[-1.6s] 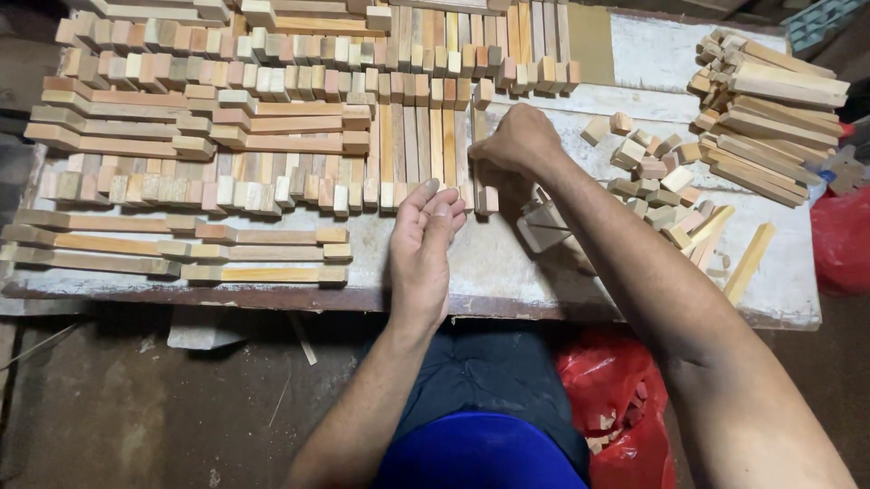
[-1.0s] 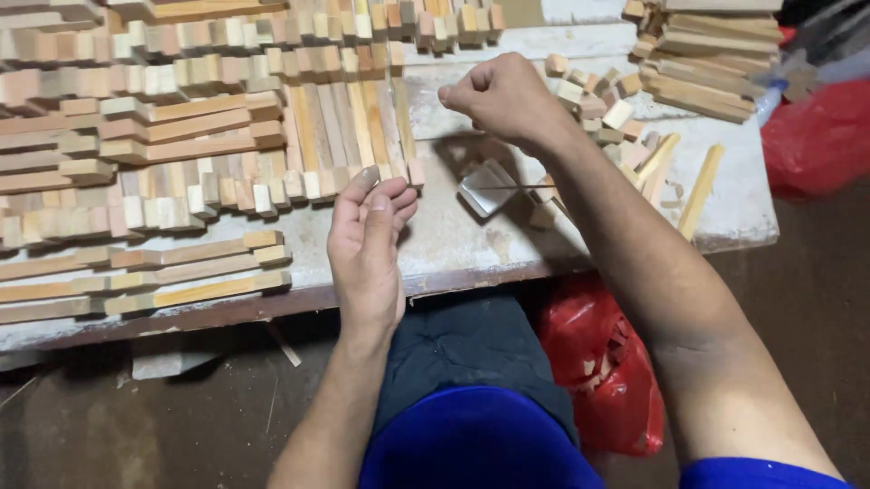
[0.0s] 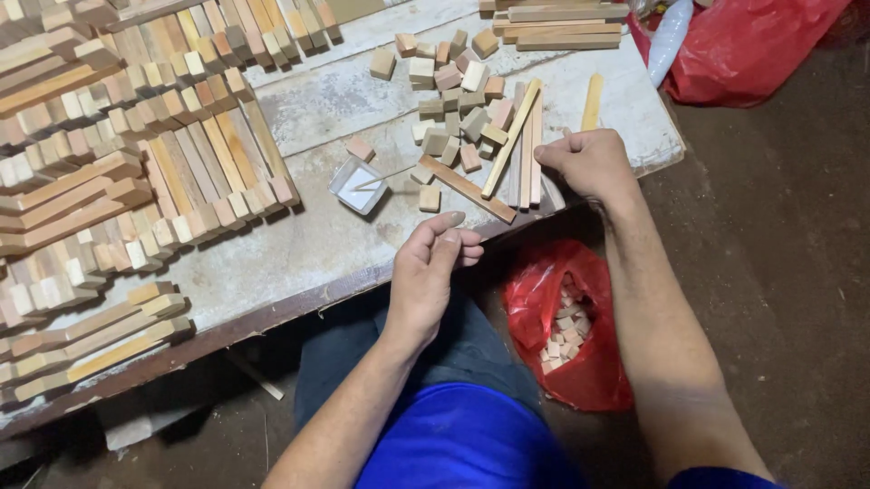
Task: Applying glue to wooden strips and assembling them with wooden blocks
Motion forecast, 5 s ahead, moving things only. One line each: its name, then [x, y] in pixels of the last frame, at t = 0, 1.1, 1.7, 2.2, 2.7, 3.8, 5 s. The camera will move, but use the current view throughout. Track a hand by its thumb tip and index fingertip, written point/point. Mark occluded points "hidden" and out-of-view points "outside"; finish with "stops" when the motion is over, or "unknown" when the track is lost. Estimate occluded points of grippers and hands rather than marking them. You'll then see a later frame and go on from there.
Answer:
pale pinkish wooden strip: [527, 152] [523, 154] [496, 204] [334, 291] [325, 286] [341, 277] [318, 259]
thin glue applicator stick: [387, 175] [387, 175] [387, 175] [387, 175] [371, 191] [363, 203] [396, 198]
left hand: [453, 234]/[462, 215] [442, 233]/[451, 215] [442, 225]/[451, 208] [323, 274]/[330, 259] [302, 276]/[320, 255] [321, 262]/[342, 242] [296, 242]/[318, 219]
right hand: [533, 155]/[543, 156] [528, 150]/[541, 147] [499, 195]/[496, 197] [399, 189]/[386, 167] [384, 196]/[389, 194] [395, 208]/[398, 205] [424, 204]/[420, 192]

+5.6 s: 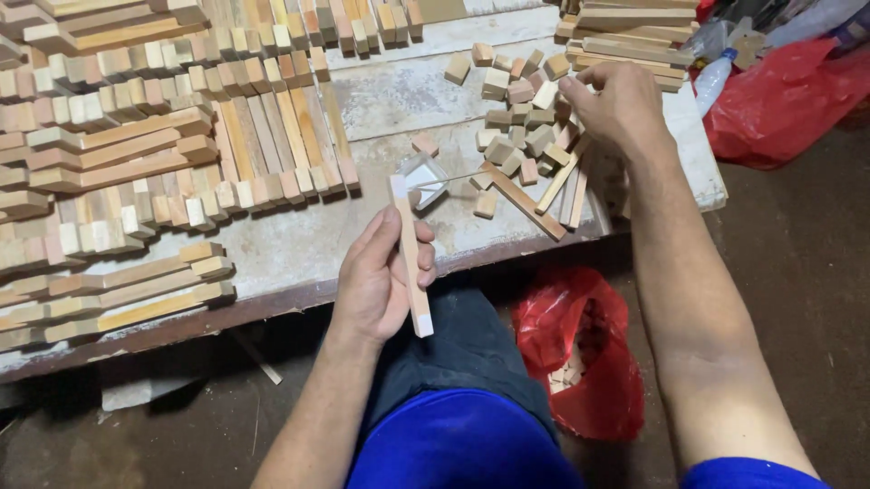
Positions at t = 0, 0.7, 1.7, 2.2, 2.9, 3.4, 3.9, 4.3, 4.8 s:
pale pinkish wooden strip: [411, 255] [427, 287] [433, 313] [442, 320] [441, 306] [448, 301] [368, 256] [382, 257] [402, 278]
cream wooden block: [546, 94] [460, 223] [465, 235] [459, 245] [445, 218] [450, 212] [457, 203] [439, 312] [428, 349]
left hand: [394, 213]/[416, 199] [426, 230]/[447, 227] [439, 248]/[464, 252] [442, 242]/[464, 255] [430, 239]/[454, 248] [433, 239]/[466, 241] [378, 260]/[367, 232] [376, 243]/[386, 218] [387, 236]/[411, 221]
right hand: [561, 82]/[571, 91] [461, 217]/[471, 214] [468, 233]/[445, 225] [454, 240]/[440, 240] [448, 214]/[444, 232] [441, 211]/[435, 217] [491, 219]/[453, 244] [515, 147]/[523, 170] [524, 175]/[526, 187]

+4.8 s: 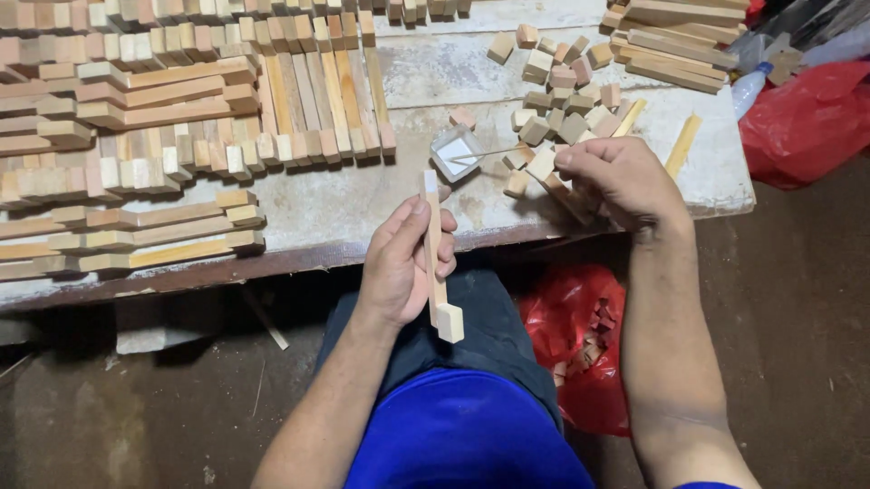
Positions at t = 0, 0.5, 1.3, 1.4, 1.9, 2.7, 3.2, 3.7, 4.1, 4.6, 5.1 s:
pale pinkish wooden strip: [434, 247] [460, 278] [455, 288] [455, 288] [456, 291] [460, 293] [444, 276] [404, 246] [331, 213] [228, 197] [403, 34]
cream wooden block: [450, 322] [468, 350] [467, 360] [466, 360] [465, 363] [472, 366] [458, 347] [476, 286] [428, 258] [368, 224] hidden
cream wooden block: [542, 164] [491, 221] [479, 217] [481, 216] [482, 217] [478, 218] [441, 192] [355, 181] [260, 168] [132, 139] outside
left hand: [424, 204]/[447, 193] [467, 218]/[487, 220] [473, 215]/[490, 233] [472, 216]/[488, 234] [475, 216]/[492, 232] [470, 219]/[491, 231] [438, 205]/[471, 198] [373, 192]/[393, 187] [330, 191]/[345, 177] [277, 191]/[283, 163] [416, 94]/[411, 73]
right hand: [563, 158]/[563, 171] [512, 208]/[516, 215] [492, 216]/[468, 198] [493, 216]/[472, 199] [493, 219]/[473, 210] [489, 218]/[468, 210] [478, 201]/[470, 193] [437, 243]/[443, 225] [400, 214]/[404, 199] [318, 192]/[332, 185] [432, 79]/[444, 84]

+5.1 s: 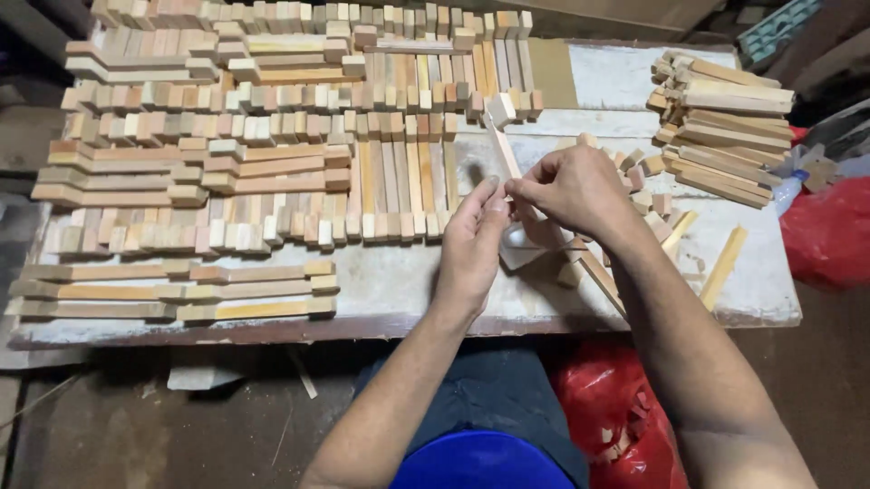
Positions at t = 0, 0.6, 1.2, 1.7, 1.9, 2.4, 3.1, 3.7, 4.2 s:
pale pinkish wooden strip: [514, 170] [421, 41] [403, 50] [436, 43] hidden hidden hidden hidden hidden
cream wooden block: [500, 109] [389, 27] [371, 40] [390, 35] hidden hidden hidden hidden hidden
yellow wooden strip: [677, 234] [677, 234] [677, 234] [677, 234] [677, 234] [677, 253] [591, 293] [499, 307] [480, 313]
left hand: [501, 202]/[493, 178] [442, 108]/[426, 104] [437, 101]/[428, 99] [492, 131]/[478, 124] [584, 202]/[580, 188] [640, 294]/[634, 278] [606, 271]/[593, 251] [489, 271]/[510, 262] [470, 278]/[481, 266]
right hand: [514, 188]/[521, 190] [456, 40]/[468, 44] [424, 67]/[434, 55] [506, 95]/[513, 83] [610, 174]/[614, 162] [652, 274]/[661, 291] [599, 333]/[586, 330] [576, 264]/[582, 248] [563, 258]/[557, 254]

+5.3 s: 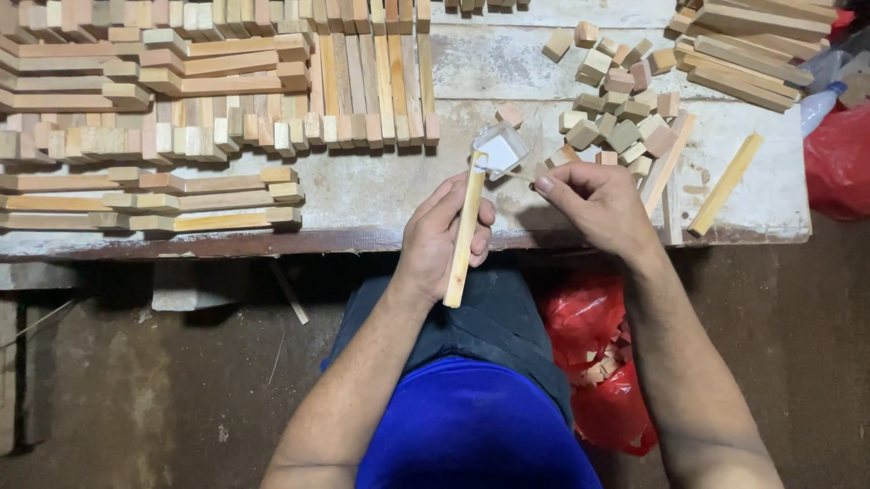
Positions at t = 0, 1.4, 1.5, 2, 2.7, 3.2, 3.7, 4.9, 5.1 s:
thin glue applicator stick: [511, 174] [490, 274] [499, 249] [526, 152] stops
yellow wooden strip: [465, 230] [449, 197] [443, 194] [478, 188] [530, 198] [513, 233] [506, 256] [509, 271] [510, 272]
grey-brown wooden block: hidden hidden hidden hidden [603, 122] [547, 174] [541, 185] [536, 193] [537, 194]
left hand: [463, 186]/[484, 174] [441, 149]/[466, 134] [433, 149]/[458, 135] [461, 138]/[487, 131] [520, 140]/[536, 143] [529, 172]/[539, 182] [528, 188]/[546, 193] [523, 193]/[540, 203] [522, 194]/[539, 204]
right hand: [541, 182]/[535, 187] [513, 284]/[509, 273] [530, 261]/[527, 248] [558, 133]/[560, 112] [612, 131]/[610, 129] [561, 179]/[563, 177] [552, 189]/[518, 170] [538, 191]/[515, 190] [537, 194]/[516, 193]

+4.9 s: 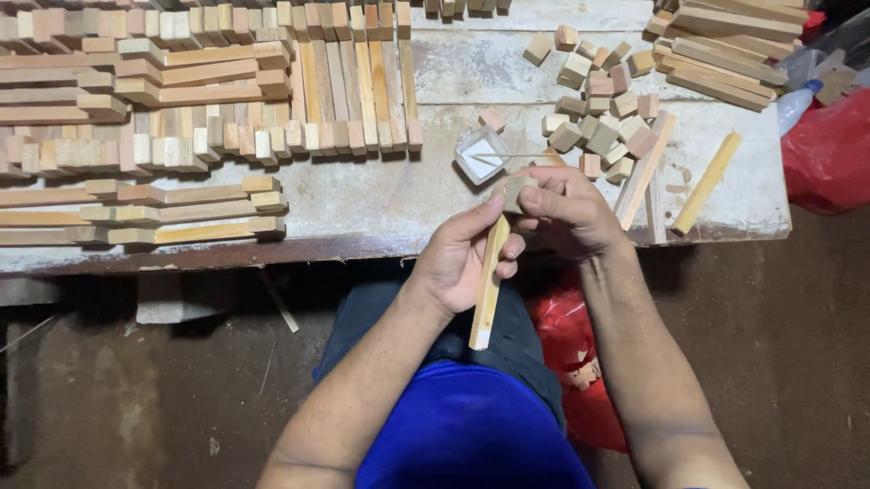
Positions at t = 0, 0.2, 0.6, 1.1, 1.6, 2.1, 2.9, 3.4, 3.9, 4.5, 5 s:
yellow wooden strip: [491, 274] [491, 275] [499, 266] [497, 266] [492, 212] [446, 178] [489, 257] [482, 273] [481, 281] stops
grey-brown wooden block: [518, 196] [518, 197] [513, 180] [506, 180] [577, 143] [513, 247] [501, 335] [488, 349] [484, 360] [491, 363] [484, 361]
grey-beige wooden block: hidden hidden hidden hidden hidden hidden [534, 191] [506, 196] [512, 201] [509, 199] [496, 198]
left hand: [505, 195]/[523, 206] [505, 196]/[522, 206] [499, 188]/[528, 190] [496, 192]/[522, 183] [511, 232]/[498, 190] [444, 185]/[462, 165] [492, 199]/[508, 194] [496, 202]/[509, 210] [496, 207]/[507, 220] [493, 204]/[520, 216] [479, 199]/[508, 212]
right hand: [520, 194]/[498, 193] [519, 197]/[499, 196] [510, 181]/[516, 197] [505, 173]/[513, 190] [593, 124]/[593, 167] [600, 129]/[620, 110] [542, 190]/[539, 169] [520, 185]/[515, 165] [516, 199]/[498, 198] [511, 197]/[499, 202] [493, 196]/[491, 205]

